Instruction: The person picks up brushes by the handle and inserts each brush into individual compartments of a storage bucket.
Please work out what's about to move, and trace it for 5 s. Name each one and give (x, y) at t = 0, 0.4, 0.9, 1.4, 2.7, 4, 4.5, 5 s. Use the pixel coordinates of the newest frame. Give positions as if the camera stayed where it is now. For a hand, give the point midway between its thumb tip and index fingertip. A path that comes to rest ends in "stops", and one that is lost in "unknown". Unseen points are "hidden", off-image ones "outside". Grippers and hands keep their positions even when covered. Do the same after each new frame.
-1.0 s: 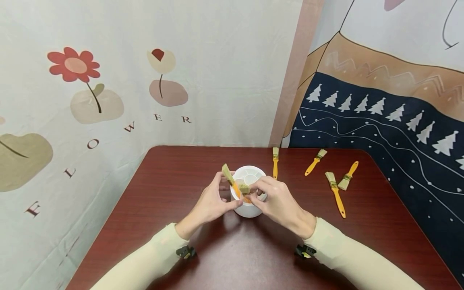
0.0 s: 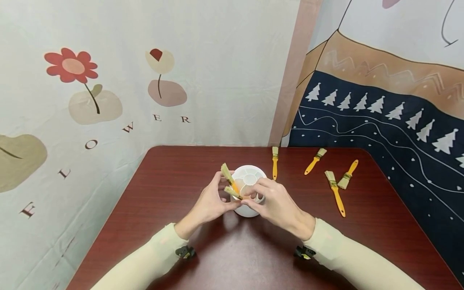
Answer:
yellow-handled paintbrush: (239, 196) (239, 196) (239, 196) (238, 195) (233, 191) (230, 187) stops
right hand: (237, 202) (243, 196) (255, 187) (272, 171) (275, 159) (269, 158) stops

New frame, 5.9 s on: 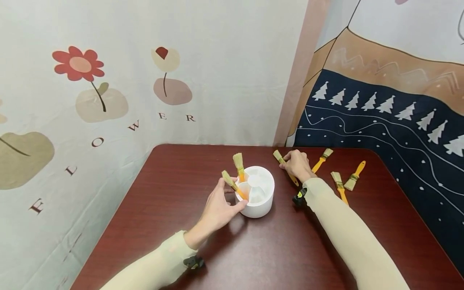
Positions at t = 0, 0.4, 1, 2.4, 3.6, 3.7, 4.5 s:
yellow-handled paintbrush: (286, 167) (286, 166) (287, 167) (284, 164) (280, 163) stops

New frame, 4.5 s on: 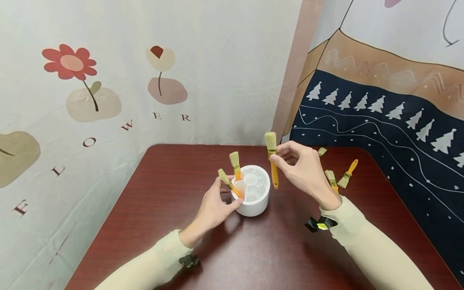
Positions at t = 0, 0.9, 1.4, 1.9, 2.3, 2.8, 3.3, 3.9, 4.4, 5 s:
yellow-handled paintbrush: (273, 160) (268, 162) (263, 167) (258, 171) (255, 175) (253, 179) (251, 183) (251, 187) (250, 190) (248, 194)
right hand: (267, 156) (264, 161) (260, 167) (255, 173) (252, 177) (249, 182) (247, 186) (246, 190) (246, 192) (244, 198)

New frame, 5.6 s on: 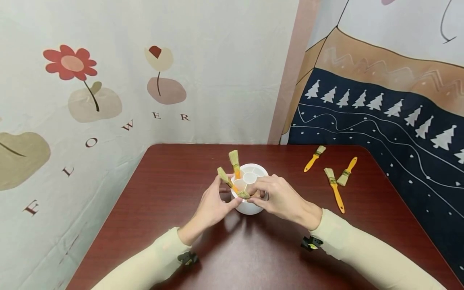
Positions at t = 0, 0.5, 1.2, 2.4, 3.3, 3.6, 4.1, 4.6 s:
yellow-handled paintbrush: (230, 183) (230, 183) (230, 183) (229, 177) (229, 175) stops
yellow-handled paintbrush: (246, 196) (245, 196) (244, 195) (238, 193) (237, 192) (237, 193) (237, 192) (234, 191)
right hand: (241, 201) (241, 202) (245, 192) (270, 167) (293, 156) (297, 155) (301, 158) (303, 163)

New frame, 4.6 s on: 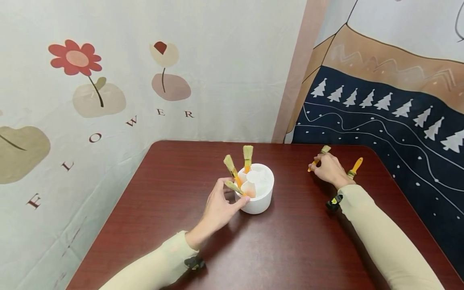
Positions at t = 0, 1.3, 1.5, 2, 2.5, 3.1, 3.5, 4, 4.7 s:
yellow-handled paintbrush: (234, 172) (238, 166) stops
yellow-handled paintbrush: (237, 189) (235, 184) (235, 183) stops
yellow-handled paintbrush: (318, 159) (317, 165) (317, 166) (315, 166) (315, 166) (314, 166) (316, 167) (312, 166) (309, 166)

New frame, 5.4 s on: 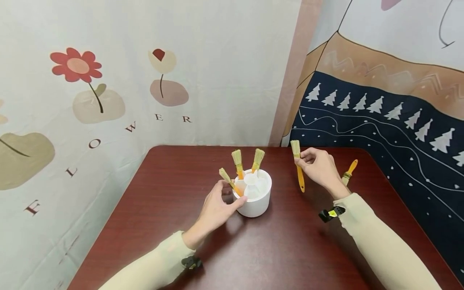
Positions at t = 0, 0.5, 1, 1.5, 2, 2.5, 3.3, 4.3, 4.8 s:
yellow-handled paintbrush: (299, 166) (293, 166) (289, 165) (285, 164) (279, 164) (271, 165) (263, 168) (255, 177) (252, 182)
right hand: (292, 159) (286, 160) (282, 160) (277, 160) (271, 161) (266, 164) (259, 168) (249, 179) (247, 185)

